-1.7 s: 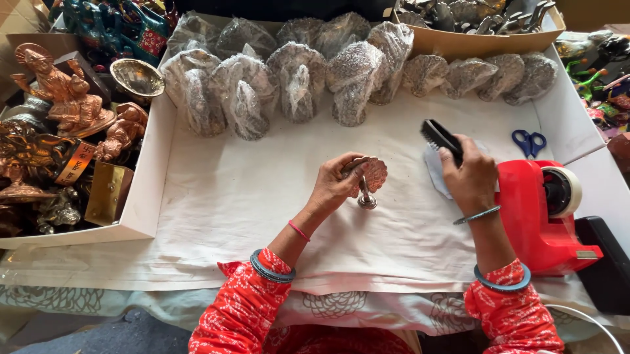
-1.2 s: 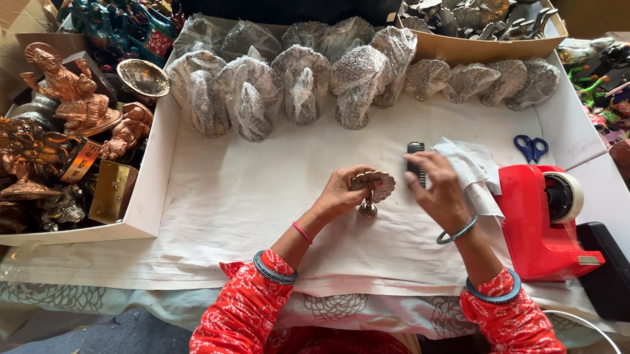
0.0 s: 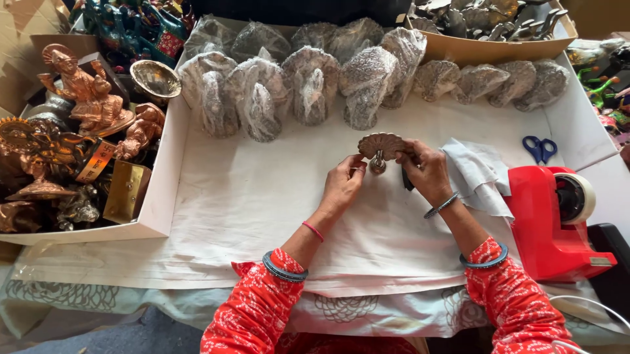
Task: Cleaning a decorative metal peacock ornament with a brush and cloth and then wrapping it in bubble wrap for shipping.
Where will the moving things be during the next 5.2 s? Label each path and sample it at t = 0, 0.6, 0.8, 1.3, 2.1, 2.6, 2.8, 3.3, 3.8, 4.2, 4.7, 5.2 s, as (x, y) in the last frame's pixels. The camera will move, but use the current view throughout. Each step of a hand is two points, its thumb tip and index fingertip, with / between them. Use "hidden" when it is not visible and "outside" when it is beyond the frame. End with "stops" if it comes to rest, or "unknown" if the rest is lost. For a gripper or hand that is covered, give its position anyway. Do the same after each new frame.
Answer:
metal peacock ornament: (381, 149) (379, 148) (379, 148) (379, 148) (379, 148) (379, 148) (379, 148) (379, 148) (379, 148) (379, 148) (379, 148) (381, 163)
black brush: (407, 179) (423, 159) (419, 160) (423, 164) stops
white cleaning cloth: (476, 175) (476, 175) (476, 175) (476, 175) (476, 175) (476, 175) (476, 175) (476, 175) (476, 175) (496, 179) (494, 149) (493, 162)
bubble wrap pouch: hidden hidden hidden hidden hidden outside outside (471, 352) (377, 213) (264, 194) (224, 211) (224, 211)
left hand: (362, 166)/(362, 156) (356, 163)/(353, 153) (356, 169)/(353, 153) (362, 167)/(356, 148) (363, 163)/(358, 144) (362, 165)/(357, 147) (362, 164)/(360, 152) (362, 167)/(364, 167) (355, 178)/(362, 190) (241, 192)/(252, 169) (360, 183)/(350, 143) (373, 147)/(375, 159)
right hand: (399, 154)/(400, 142) (428, 169)/(430, 149) (424, 172)/(428, 158) (411, 187)/(419, 169) outside outside outside (466, 347)/(455, 324) (370, 199)/(370, 187) (458, 158)/(477, 131) (468, 153)/(472, 134) (416, 173)/(417, 151)

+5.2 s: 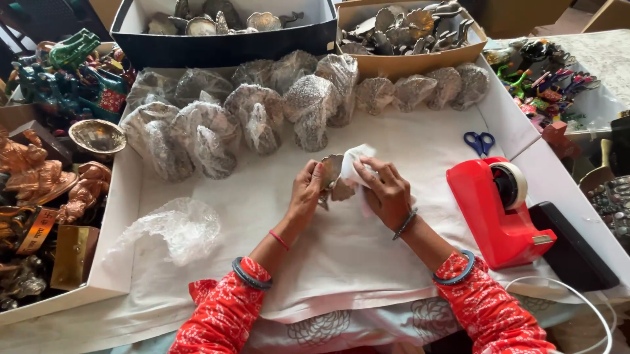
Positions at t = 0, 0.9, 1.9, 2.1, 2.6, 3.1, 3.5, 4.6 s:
metal peacock ornament: (334, 178) (318, 171) (281, 194) (313, 204) (320, 219) (323, 227) (307, 185) (315, 174)
white cleaning cloth: (358, 169) (364, 173) (361, 180) (362, 176) (344, 178) (339, 190) (343, 193) (333, 182)
left hand: (323, 164)/(328, 175) (302, 155)/(308, 165) (267, 175)/(273, 177) (295, 178)/(308, 189) (306, 180)/(323, 193) (305, 180)/(324, 205) (298, 174)/(313, 181) (308, 180)/(323, 178)
right hand: (361, 182)/(356, 162) (362, 195)/(348, 188) (371, 185)/(361, 168) (373, 178)/(363, 161) (336, 209)/(320, 195) (336, 214)/(314, 213) (333, 209)/(323, 194) (327, 206)/(317, 185)

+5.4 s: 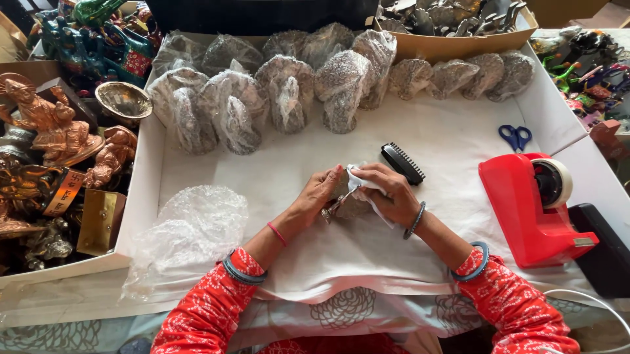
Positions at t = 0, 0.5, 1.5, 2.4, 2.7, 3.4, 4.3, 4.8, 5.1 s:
metal peacock ornament: (341, 197) (335, 169) (329, 165) (338, 163) (345, 172) (359, 167) (345, 169) (341, 159) (338, 155)
black brush: (403, 163) (403, 163) (461, 195) (471, 207) stops
white cleaning cloth: (364, 185) (409, 189) (386, 209) (362, 190) (376, 175) (347, 184) (371, 179) (361, 174) (348, 189)
left hand: (337, 166)/(348, 182) (319, 157)/(331, 163) (305, 155)/(323, 158) (344, 190)/(344, 168) (350, 200)/(351, 171) (351, 207)/(355, 187) (339, 184)/(344, 169) (327, 167)/(338, 162) (321, 162)/(331, 154)
right hand: (363, 190)/(354, 171) (402, 161)/(394, 157) (452, 198)/(471, 181) (366, 194)/(356, 172) (382, 177)/(378, 154) (357, 195)/(346, 178) (378, 179)/(367, 160) (364, 194)/(354, 180) (349, 214)/(336, 203)

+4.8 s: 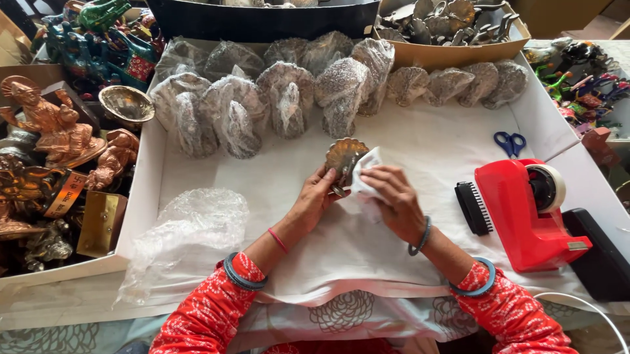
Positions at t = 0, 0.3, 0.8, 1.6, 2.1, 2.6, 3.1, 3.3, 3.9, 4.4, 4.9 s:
metal peacock ornament: (345, 162) (343, 158) (348, 180) (344, 185) (344, 176) (350, 176) (345, 170) (351, 172) (353, 169) (362, 174) (381, 162)
white cleaning cloth: (366, 177) (352, 193) (361, 230) (367, 213) (349, 201) (346, 206) (368, 187) (375, 187) (452, 195) (463, 210) (463, 210)
left hand: (332, 170)/(343, 166) (326, 165)/(336, 157) (333, 173)/(343, 160) (340, 186)/(357, 179) (340, 188)/(355, 191) (350, 192)/(361, 186) (346, 181)/(324, 153) (357, 190)/(329, 147) (336, 175)/(343, 172) (341, 176)/(350, 170) (324, 223)/(325, 192)
right hand: (369, 197)/(360, 182) (354, 216)/(341, 205) (355, 210)/(345, 188) (367, 200)/(366, 189) (344, 228)/(327, 210) (352, 215)/(334, 200) (372, 181)/(374, 159) (371, 180)/(375, 158) (450, 190)/(451, 168) (379, 177)/(380, 159) (393, 163)/(394, 160)

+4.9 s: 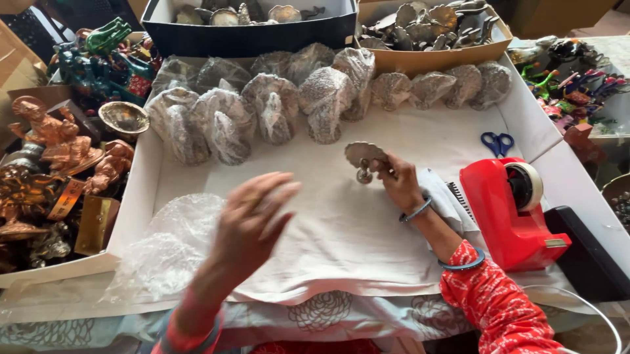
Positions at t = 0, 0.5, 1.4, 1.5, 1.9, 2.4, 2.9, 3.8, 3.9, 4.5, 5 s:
bubble wrap pouch: (172, 244) (194, 230) (335, 177) (334, 178) (343, 191) (346, 185) (345, 190) (345, 193) (340, 193) (329, 187) (336, 186)
left hand: (293, 213)/(292, 183) (198, 261)/(196, 241) (308, 173)/(324, 173) (308, 177)/(324, 177) (331, 194)/(339, 189) (314, 183)/(319, 175) (334, 191)/(331, 190) (333, 196)/(324, 181) (318, 191)/(315, 183) (303, 185)/(304, 169) (302, 181)/(300, 170)
right hand: (377, 161)/(378, 158) (374, 164)/(375, 155) (380, 159)/(388, 146) (369, 172)/(373, 156) (355, 190)/(359, 164) (379, 176)/(372, 162) (366, 193)/(361, 182) (372, 175)/(369, 169) (371, 174)/(367, 169) (350, 200)/(354, 169) (367, 181)/(366, 171)

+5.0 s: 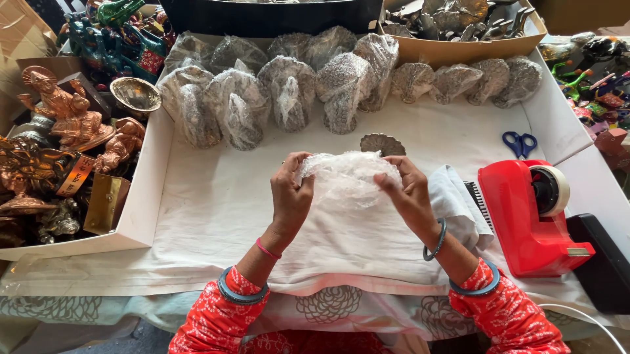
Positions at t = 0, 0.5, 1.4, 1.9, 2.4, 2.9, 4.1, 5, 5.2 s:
bubble wrap pouch: (348, 178) (349, 187) (340, 189) (337, 189) (344, 189) (351, 188) (358, 184) stops
left hand: (312, 170)/(311, 159) (323, 176)/(323, 166) (312, 175)/(313, 169) (311, 179)/(321, 158) (313, 176)/(321, 163) (336, 197)/(339, 169) (348, 202)/(353, 191) (339, 196)/(344, 189) (339, 196)/(344, 188)
right hand: (380, 174)/(380, 164) (372, 190)/(380, 179) (362, 197)/(360, 189) (355, 201)/(356, 187) (365, 191)/(366, 179) (358, 192)/(361, 183) (368, 192)/(374, 190) (383, 177)/(380, 168) (365, 192)/(367, 183)

